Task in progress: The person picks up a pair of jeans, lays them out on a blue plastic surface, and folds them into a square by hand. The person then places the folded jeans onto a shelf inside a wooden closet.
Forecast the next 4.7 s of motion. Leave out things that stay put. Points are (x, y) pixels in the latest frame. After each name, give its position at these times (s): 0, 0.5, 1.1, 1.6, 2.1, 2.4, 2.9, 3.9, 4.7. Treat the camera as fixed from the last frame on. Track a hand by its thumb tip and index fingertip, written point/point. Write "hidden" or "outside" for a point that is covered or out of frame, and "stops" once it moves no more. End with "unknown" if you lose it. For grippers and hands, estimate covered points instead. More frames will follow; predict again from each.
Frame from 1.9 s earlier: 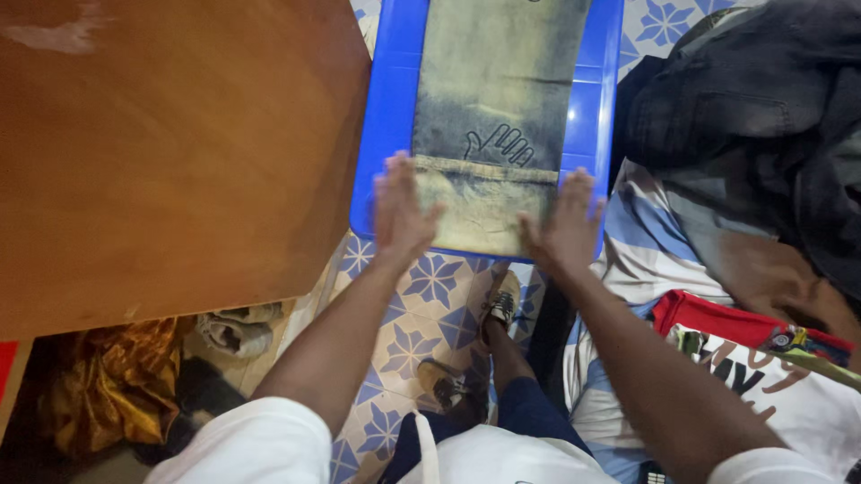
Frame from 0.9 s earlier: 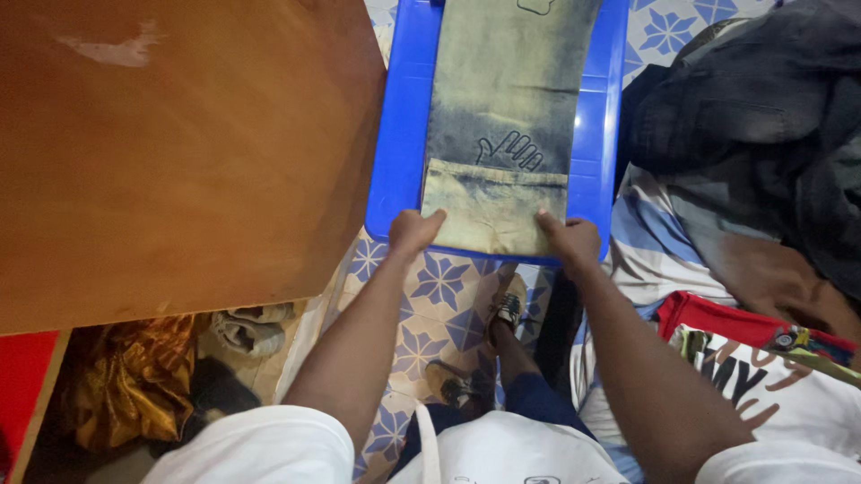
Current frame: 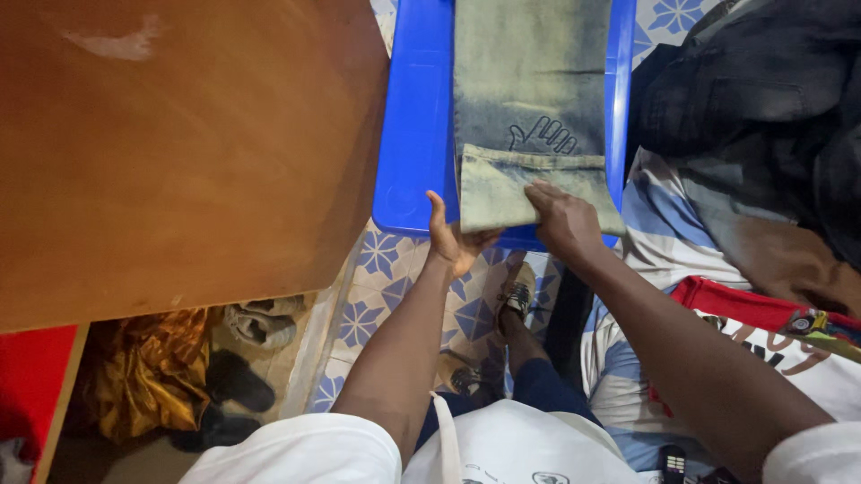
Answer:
faded jeans with hand designs: (530, 97) (539, 139) (547, 153) (547, 141) (562, 98) (562, 80) (538, 77) (551, 71) (532, 62)
left hand: (426, 196)/(492, 205) (434, 188)/(497, 208) (519, 218)/(515, 173) (546, 224)/(550, 195) (522, 112)/(546, 120) (487, 71)/(523, 81) (484, 105)/(492, 113) (481, 154)/(459, 168) (460, 153)/(448, 161)
right hand: (545, 216)/(528, 189) (551, 292)/(532, 263) (553, 295)/(532, 274) (569, 260)/(557, 236) (575, 114)/(589, 83) (570, 48)/(590, 29) (537, 36)/(567, 27) (535, 33)/(573, 17) (462, 56)/(487, 3)

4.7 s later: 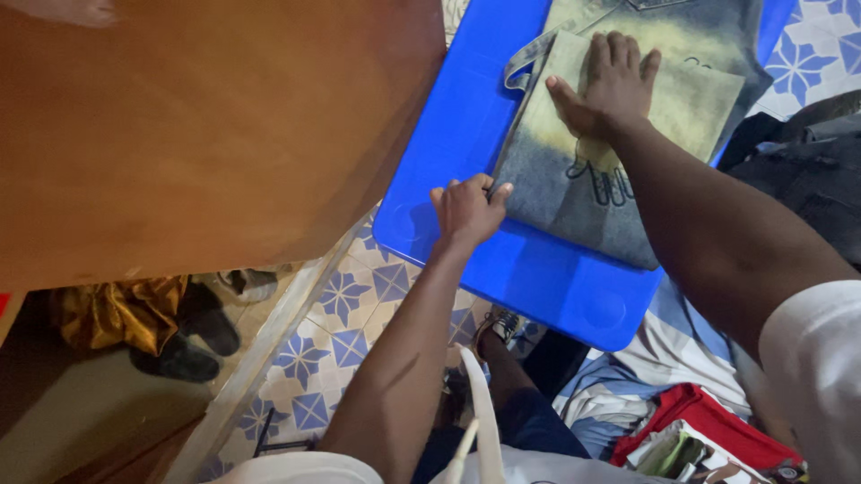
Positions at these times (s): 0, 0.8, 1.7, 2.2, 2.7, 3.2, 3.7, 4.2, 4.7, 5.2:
faded jeans with hand designs: (626, 114) (626, 114) (633, 118) (633, 126) (639, 135) (630, 130) (631, 128) (631, 123) stops
left hand: (510, 187)/(494, 188) (502, 192)/(493, 190) (508, 190)/(495, 206) (512, 189)/(493, 195) (538, 198)/(535, 160) (655, 196)/(660, 134) (659, 196)/(662, 132) stops
right hand: (552, 82)/(602, 31) (554, 84)/(603, 33) (541, 162)/(588, 109) (536, 175)/(584, 116) (669, 204)/(746, 199) (655, 243)/(659, 262) (659, 237)/(654, 271) (660, 232)/(657, 259) (649, 244)/(653, 248) (646, 229)/(668, 244)

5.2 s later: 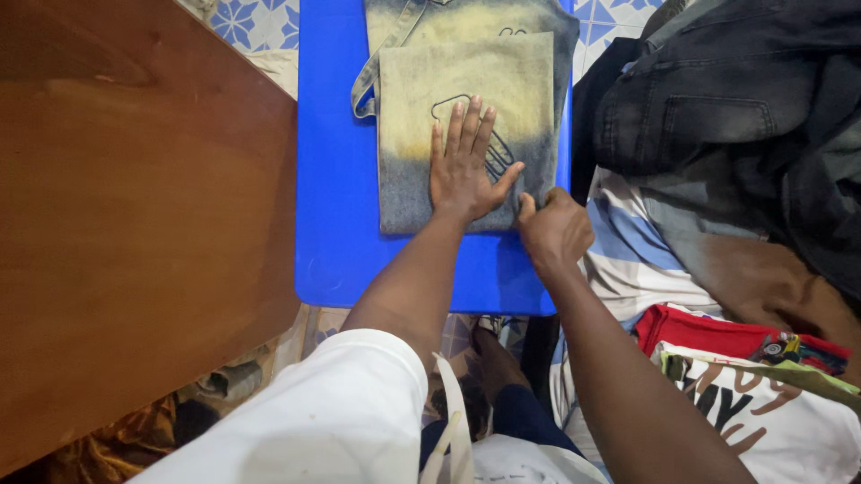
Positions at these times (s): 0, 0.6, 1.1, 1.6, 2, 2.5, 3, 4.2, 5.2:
faded jeans with hand designs: (468, 108) (453, 102) (447, 113) (455, 117) (459, 124) (466, 123) (472, 138) (472, 138) (491, 157)
left hand: (520, 167)/(490, 106) (520, 96)/(486, 68) (526, 101)/(489, 50) (514, 90)/(482, 58) (497, 86)/(449, 51) (477, 11)/outside (418, 15)/outside (424, 283)/(352, 256) (419, 286)/(423, 277)
right hand: (522, 196)/(548, 200) (532, 200)/(545, 215) (528, 50)/(551, 60) (546, 50)/(563, 10) (482, 45)/outside outside (479, 26)/outside (548, 287)/(596, 242) (576, 295)/(569, 301)

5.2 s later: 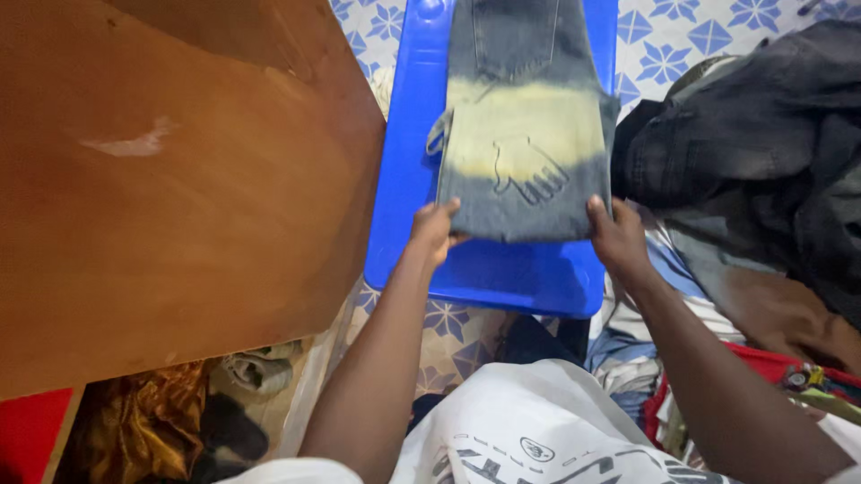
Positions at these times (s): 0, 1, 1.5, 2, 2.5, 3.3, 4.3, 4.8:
faded jeans with hand designs: (525, 114) (513, 206) (518, 228) (515, 208) (525, 179) (496, 143) (473, 157) (469, 151)
left hand: (457, 201)/(460, 200) (479, 290)/(493, 287) (406, 276)/(424, 294) (476, 213)/(490, 234) (434, 218)/(453, 214) (449, 208)/(446, 215) (405, 202)/(395, 227) (412, 214)/(388, 218)
right hand: (592, 200)/(585, 214) (499, 366)/(498, 293) (553, 322)/(540, 296) (546, 280)/(532, 254) (545, 170)/(545, 138) (483, 81)/(480, 59) (449, 99)/(461, 65) (409, 139)/(424, 89)

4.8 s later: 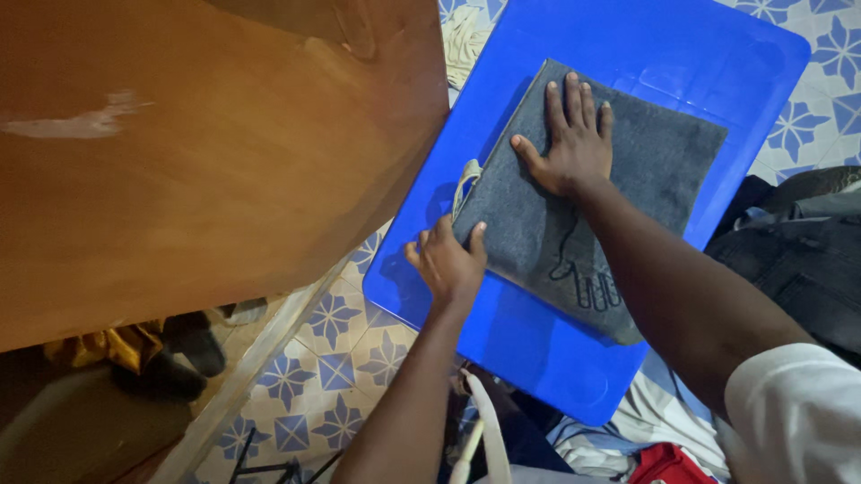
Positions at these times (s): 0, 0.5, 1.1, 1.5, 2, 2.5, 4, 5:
faded jeans with hand designs: (592, 199) (587, 203) (587, 203) (587, 203) (587, 203) (587, 203) (578, 222) (449, 374)
left hand: (481, 227)/(451, 220) (541, 231)/(502, 182) (579, 241)/(508, 177) (574, 241)/(507, 179) (611, 208)/(591, 140) (615, 197)/(597, 135) (530, 186)/(468, 171) (394, 316)/(399, 305)
right hand: (513, 138)/(555, 81) (512, 140)/(552, 84) (527, 163)/(555, 109) (584, 228)/(620, 176) (592, 262)/(648, 232) (588, 310)/(633, 273) (609, 229)/(650, 234) (524, 343)/(526, 312)

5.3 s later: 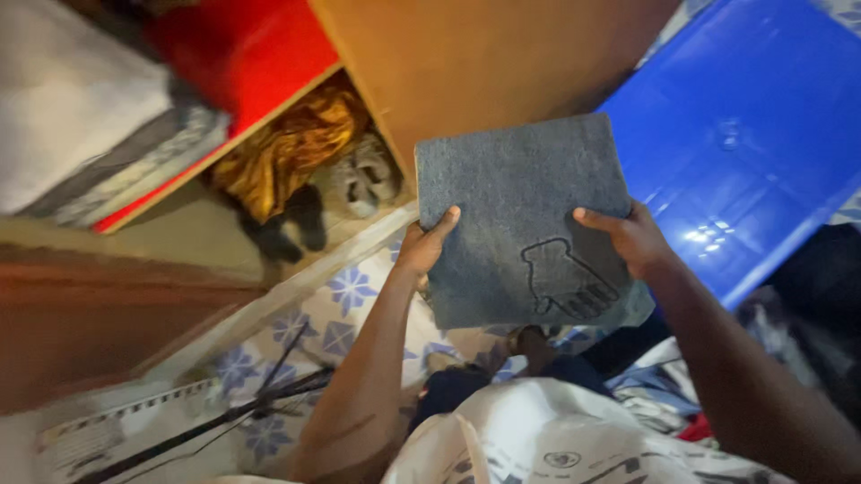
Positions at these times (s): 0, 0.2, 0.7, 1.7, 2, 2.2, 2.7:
faded jeans with hand designs: (527, 222) (469, 219) (324, 191) (156, 83) (150, 72) (152, 66) (160, 66)
left hand: (455, 210)/(450, 215) (398, 218)/(400, 215) (255, 217)/(261, 209) (0, 38)/outside outside (81, 145)/(71, 175) (93, 158)/(120, 178)
right hand: (579, 213)/(579, 201) (524, 203)/(525, 193) (390, 158)/(388, 137) outside outside/(152, 1) outside/(170, 0) (183, 5)/outside

